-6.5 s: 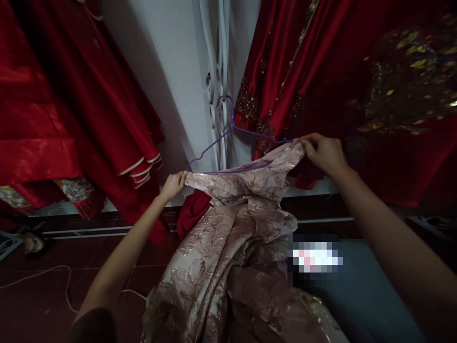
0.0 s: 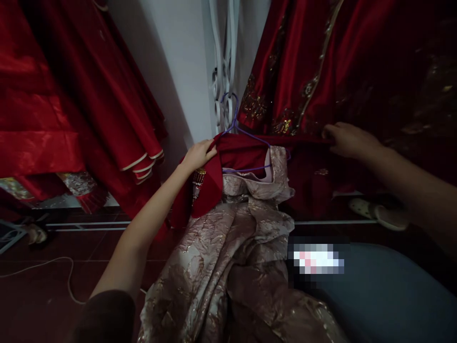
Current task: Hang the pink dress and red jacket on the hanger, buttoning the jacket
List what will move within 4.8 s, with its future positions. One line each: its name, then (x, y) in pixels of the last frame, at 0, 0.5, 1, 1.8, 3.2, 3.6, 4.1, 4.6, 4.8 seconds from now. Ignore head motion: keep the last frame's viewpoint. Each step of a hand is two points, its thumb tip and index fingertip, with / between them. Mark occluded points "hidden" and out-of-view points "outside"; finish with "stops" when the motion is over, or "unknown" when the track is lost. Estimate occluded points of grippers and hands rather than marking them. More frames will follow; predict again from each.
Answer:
red jacket: (232, 157) (244, 163) (246, 167) (238, 172) (237, 169) (238, 170) stops
left hand: (216, 150)/(217, 149) (223, 152)/(220, 148) (220, 152)/(216, 148) (235, 187)/(231, 182) (244, 177)/(244, 179) (234, 184)/(237, 178) (228, 181)/(239, 176) (225, 185)/(229, 187) (205, 183)/(206, 184)
right hand: (330, 149)/(323, 142) (280, 168)/(273, 168) (237, 186)/(235, 179) (242, 185)/(235, 178) (243, 174)/(243, 164) (240, 191)/(247, 166) (256, 194)/(254, 164) (273, 210)/(262, 195) (252, 205)/(246, 189)

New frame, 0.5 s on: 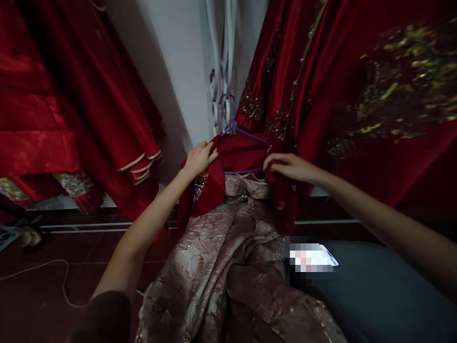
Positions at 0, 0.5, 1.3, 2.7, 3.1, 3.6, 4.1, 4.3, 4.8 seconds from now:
red jacket: (236, 162) (237, 165) (230, 170) stops
left hand: (217, 152)/(215, 148) (214, 151)/(211, 148) (229, 186)/(226, 181) (237, 176)/(238, 178) (228, 182)/(231, 177) (222, 180)/(233, 175) (220, 184)/(224, 186) (200, 182)/(201, 183) (208, 186)/(209, 184)
right hand: (271, 167)/(265, 166) (231, 184)/(229, 177) (235, 183)/(229, 177) (236, 173)/(236, 163) (234, 189)/(240, 165) (249, 192)/(247, 163) (263, 206)/(254, 192) (244, 202)/(239, 187) (211, 188)/(215, 180)

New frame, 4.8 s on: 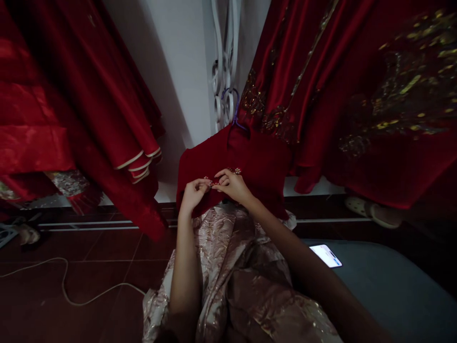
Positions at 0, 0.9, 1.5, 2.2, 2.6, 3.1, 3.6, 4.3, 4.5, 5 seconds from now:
left hand: (209, 186)/(211, 183) (207, 187)/(210, 184) (208, 203)/(204, 198) (223, 207)/(224, 199) (220, 208)/(222, 206) (225, 210)/(223, 207) (225, 208)/(224, 208) (225, 207)/(224, 208) (225, 207)/(224, 206) (228, 210)/(220, 203)
right hand: (212, 187)/(216, 179) (224, 182)/(219, 180) (243, 204)/(242, 201) (243, 202)/(249, 197) (230, 204)/(232, 198) (228, 202)/(228, 199) (229, 202)/(228, 197) (227, 203)/(228, 196) (228, 202)/(227, 196) (246, 188)/(245, 186)

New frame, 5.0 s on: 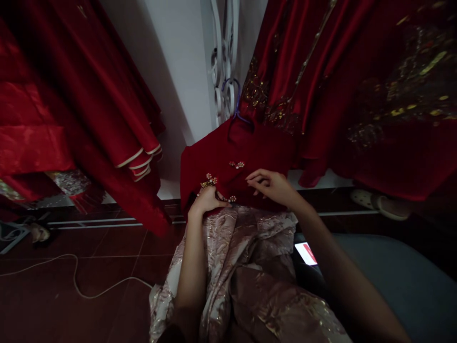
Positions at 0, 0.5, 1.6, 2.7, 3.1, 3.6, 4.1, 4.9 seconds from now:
red jacket: (237, 164) (237, 164) (237, 163) (245, 166) (248, 169) (249, 175) (247, 146) (196, 204)
purple wire hanger: (238, 114) (238, 114) (238, 114) (238, 114) (238, 114) (238, 114) (238, 114) (244, 127)
left hand: (231, 206)/(223, 199) (234, 205)/(226, 202) (212, 177)/(214, 180) (240, 167)/(239, 167) (243, 167)/(244, 167) (242, 161)/(242, 158) (195, 154)/(195, 138) (201, 196)/(197, 185)
right hand: (249, 184)/(248, 181) (242, 194)/(240, 193) (248, 200)/(247, 196) (282, 216)/(275, 213) (273, 203)/(266, 200) (241, 134)/(241, 132) (274, 140)/(283, 142) (298, 133)/(293, 138)

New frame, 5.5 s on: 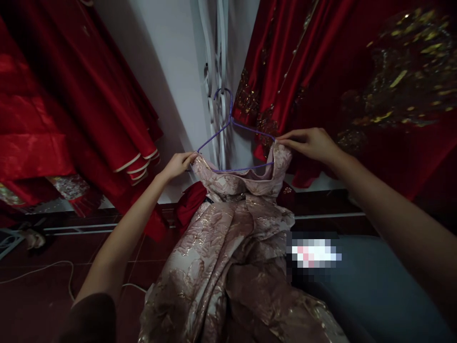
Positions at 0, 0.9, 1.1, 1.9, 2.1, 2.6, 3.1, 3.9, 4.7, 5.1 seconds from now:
red jacket: (191, 204) (191, 204) (191, 204) (191, 204) (191, 204) (191, 204) (191, 204) (191, 204) (191, 204) (183, 197)
left hand: (197, 156)/(197, 163) (239, 186)/(237, 186) (235, 193)/(232, 195) (250, 193)/(248, 193) (260, 189)/(260, 190) (182, 178)/(184, 180) (178, 180)/(181, 182) (176, 182)/(179, 185) (187, 160)/(193, 170) (187, 173)/(187, 176)
right hand: (282, 144)/(278, 140) (292, 147)/(290, 142) (309, 150)/(308, 143) (293, 136)/(291, 132) (278, 135)/(277, 132) (274, 134)/(278, 135) (274, 133)/(278, 135) (275, 132)/(279, 134) (271, 135)/(277, 137) (271, 133)/(277, 138)

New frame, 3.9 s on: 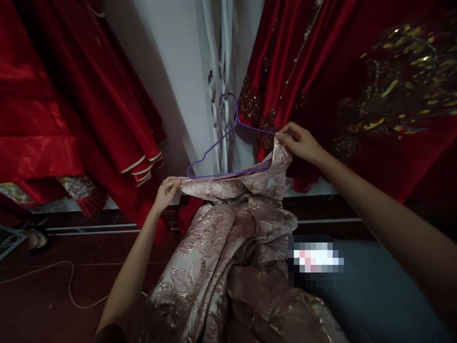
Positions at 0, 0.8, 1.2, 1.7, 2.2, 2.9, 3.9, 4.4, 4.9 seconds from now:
red jacket: (190, 211) (190, 211) (187, 198) (207, 178) (200, 173) (218, 162) (227, 165) (234, 165) (236, 169)
purple wire hanger: (238, 136) (237, 136) (237, 136) (234, 135) (230, 136) (233, 125) stops
left hand: (180, 184)/(183, 186) (190, 162)/(196, 172) (191, 175)/(190, 178) (222, 124)/(220, 129) unknown
right hand: (277, 136)/(281, 138) (273, 138)/(279, 141) (273, 137)/(278, 142) (267, 142)/(277, 149) (225, 155)/(221, 153) (271, 141)/(265, 136) (228, 161)/(238, 168) (237, 183)/(244, 179) (247, 178)/(253, 174)

